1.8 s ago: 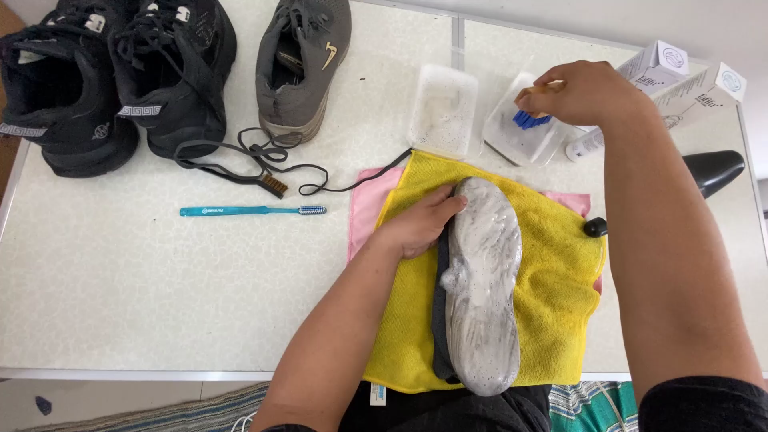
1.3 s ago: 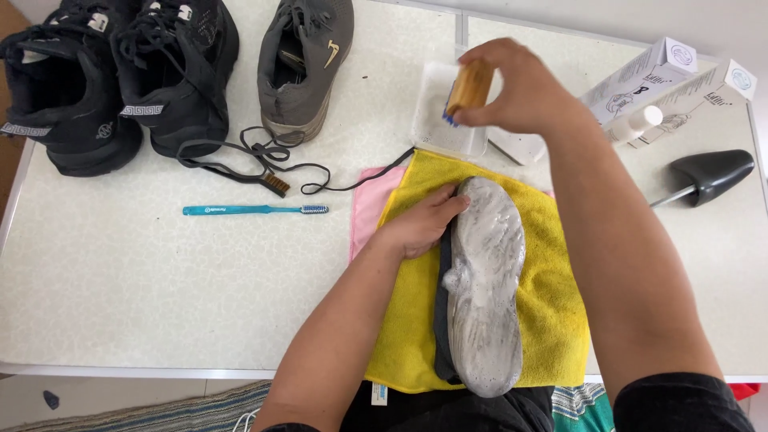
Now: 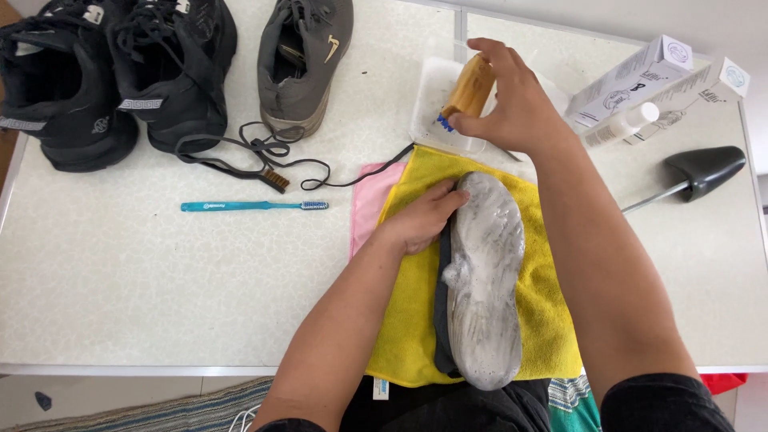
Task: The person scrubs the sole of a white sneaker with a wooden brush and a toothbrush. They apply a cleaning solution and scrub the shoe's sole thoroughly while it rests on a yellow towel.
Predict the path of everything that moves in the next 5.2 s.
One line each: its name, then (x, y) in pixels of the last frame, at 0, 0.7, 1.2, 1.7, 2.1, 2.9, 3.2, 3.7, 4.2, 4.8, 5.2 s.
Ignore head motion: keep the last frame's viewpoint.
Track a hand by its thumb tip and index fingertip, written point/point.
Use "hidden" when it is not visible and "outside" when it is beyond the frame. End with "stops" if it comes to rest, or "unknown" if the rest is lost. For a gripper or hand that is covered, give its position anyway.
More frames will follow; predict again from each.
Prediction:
wooden brush with blue bristles: (468, 92) (500, 278) (519, 253) (512, 269) (499, 295) (493, 320) (515, 302) (518, 319) (525, 328) (545, 321) (537, 351)
gray sneaker with soapy white sole: (482, 280) (479, 268) (477, 265) stops
left hand: (469, 188)/(473, 181) (466, 182)/(472, 176) (467, 187)/(473, 183) (467, 187)/(471, 173) (467, 187)/(473, 188) (465, 187)/(470, 192) (466, 189)/(470, 196) (467, 188)/(467, 197) (470, 189)/(473, 184) stops
right hand: (455, 123)/(472, 49) (488, 322)/(492, 261) (500, 289)/(518, 237) (499, 306)/(511, 250) (486, 337)/(495, 277) (482, 369)/(479, 306) (504, 343)/(511, 287) (508, 366)/(513, 304) (514, 375)/(522, 316) (532, 361)/(553, 304) (517, 405)/(539, 343)

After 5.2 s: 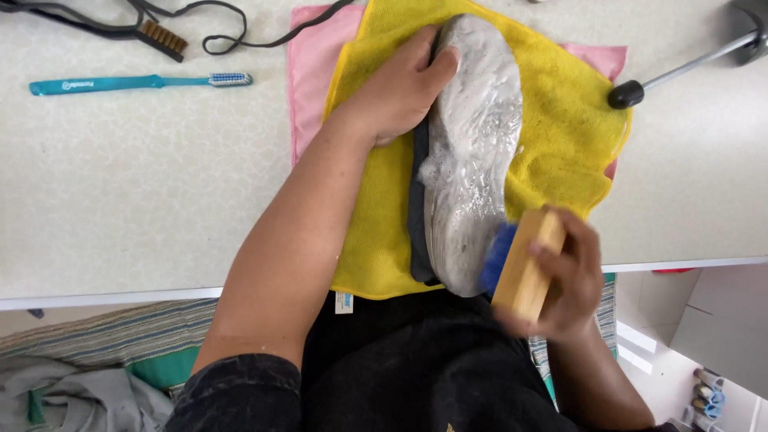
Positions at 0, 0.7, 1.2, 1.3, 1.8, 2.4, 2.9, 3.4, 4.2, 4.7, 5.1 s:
wooden brush with blue bristles: (526, 264) (512, 297) (505, 292) (515, 242) (509, 138) (502, 36) (492, 20) (487, 4) (481, 52) (489, 90) (510, 65)
left hand: (459, 49)/(462, 48) (453, 46)/(460, 47) (455, 49)/(455, 57) (454, 46)/(458, 57) (453, 49)/(460, 59) (450, 52)/(460, 57) (454, 41)/(454, 29) (449, 58)/(476, 50) (450, 54)/(470, 55) (453, 51)/(468, 49) (454, 63)/(453, 79)
right hand: (496, 321)/(529, 255) (479, 346)/(518, 285) (481, 343)/(504, 282) (490, 295)/(517, 225) (480, 185)/(509, 118) (470, 86)/(500, 2) (465, 79)/outside (460, 53)/outside (458, 119)/(476, 23) (470, 155)/(479, 70) (487, 132)/(510, 42)

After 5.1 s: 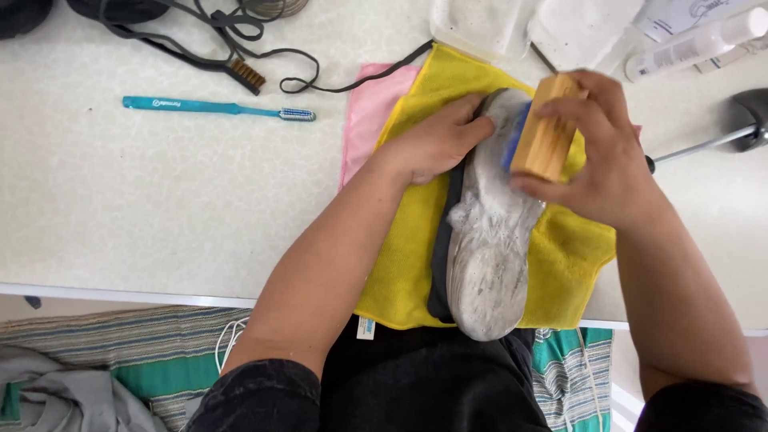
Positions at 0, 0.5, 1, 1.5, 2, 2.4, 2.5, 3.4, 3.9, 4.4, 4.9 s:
wooden brush with blue bristles: (544, 128) (531, 173) (512, 254) (499, 290) (524, 278) (523, 295) (538, 266) (554, 270) (560, 285) (560, 286) (557, 302)
left hand: (491, 120)/(488, 132) (491, 116)/(502, 116) (490, 117)/(491, 125) (489, 117)/(486, 125) (489, 119)/(486, 126) (489, 120)/(485, 128) (492, 119)/(495, 122) (493, 121)/(497, 119) stops
right hand: (516, 183)/(546, 111) (508, 229)/(527, 163) (491, 314)/(496, 248) (475, 351)/(487, 280) (500, 334)/(520, 271) (506, 331)/(526, 272) (510, 313)/(537, 256) (527, 315)/(564, 261) (533, 325)/(575, 276) (530, 324)/(574, 276) (525, 340)/(573, 292)

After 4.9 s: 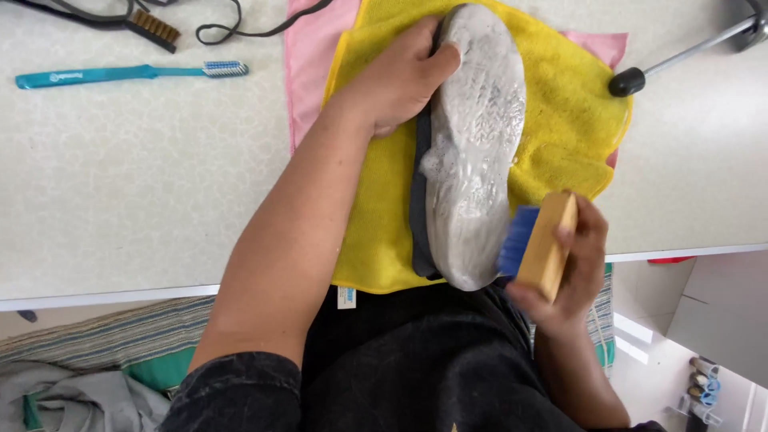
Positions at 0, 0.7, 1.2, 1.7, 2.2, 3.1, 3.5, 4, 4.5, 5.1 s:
wooden brush with blue bristles: (542, 245) (548, 276) (528, 295) (757, 108) outside outside outside outside outside outside
teal toothbrush: (132, 72) (132, 72) (132, 72) (132, 72) (132, 72) (132, 72) (132, 72) (132, 72) (112, 78) (316, 11)
gray sneaker with soapy white sole: (469, 148) (473, 150) (471, 148) (470, 153) (470, 163) (472, 165) (471, 165) (471, 163) (473, 155) (470, 164)
left hand: (457, 46)/(462, 46) (461, 45)/(470, 42) (458, 45)/(477, 28) (459, 40)/(469, 25) (454, 41)/(463, 27) (456, 37)/(457, 28) (457, 38)/(458, 28) (456, 38)/(459, 27) (465, 45)/(449, 15) (460, 45)/(459, 39)
right hand: (512, 290)/(559, 232) (506, 312)/(567, 263) (484, 342)/(539, 287) (705, 148)/outside outside outside outside outside (121, 99)/(89, 95) (371, 10)/outside

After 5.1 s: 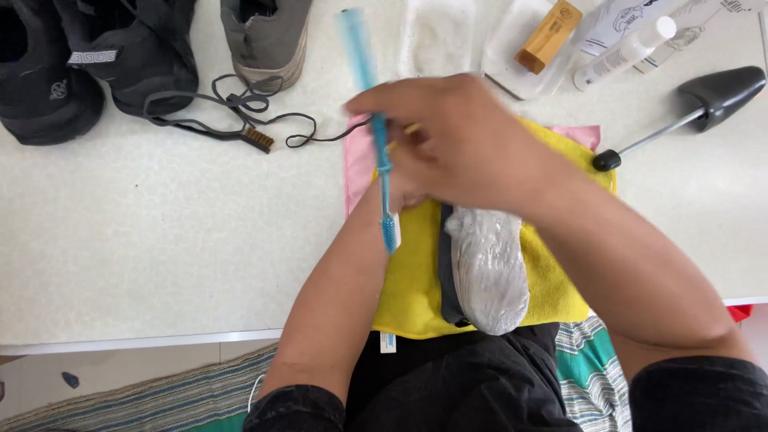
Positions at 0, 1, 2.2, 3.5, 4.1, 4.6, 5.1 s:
teal toothbrush: (378, 132) (486, 31) (494, 66) (570, 170) (535, 190) (538, 191) (541, 192)
right hand: (416, 135)/(354, 111) (500, 35)/(499, 33) (521, 51)/(511, 61) (577, 161)/(594, 166) (543, 182)/(564, 192) (547, 184)/(563, 193) (551, 185)/(571, 194)

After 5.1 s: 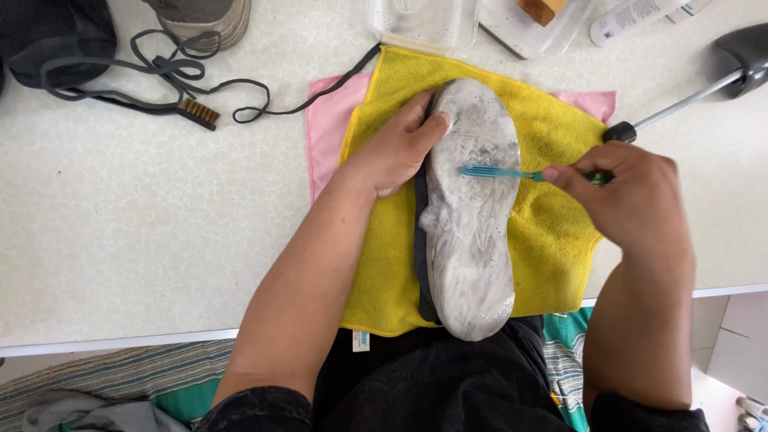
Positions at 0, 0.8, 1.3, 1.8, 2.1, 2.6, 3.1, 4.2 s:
teal toothbrush: (536, 176) (562, 174) (561, 159) (569, 152) (549, 155) (529, 157) (527, 159) (551, 191)
left hand: (450, 113)/(456, 94) (451, 114)/(460, 93) (450, 114)/(456, 95) (453, 112)/(460, 95) (454, 113)/(456, 95) (452, 111)/(457, 93) (453, 113)/(458, 92) (464, 122)/(446, 102)
right hand: (547, 171)/(571, 181) (569, 167)/(591, 178) (570, 153)/(591, 167) (581, 149)/(604, 160) (559, 151)/(583, 171) (541, 153)/(562, 178) (537, 155)/(561, 178) (554, 221)/(533, 239)

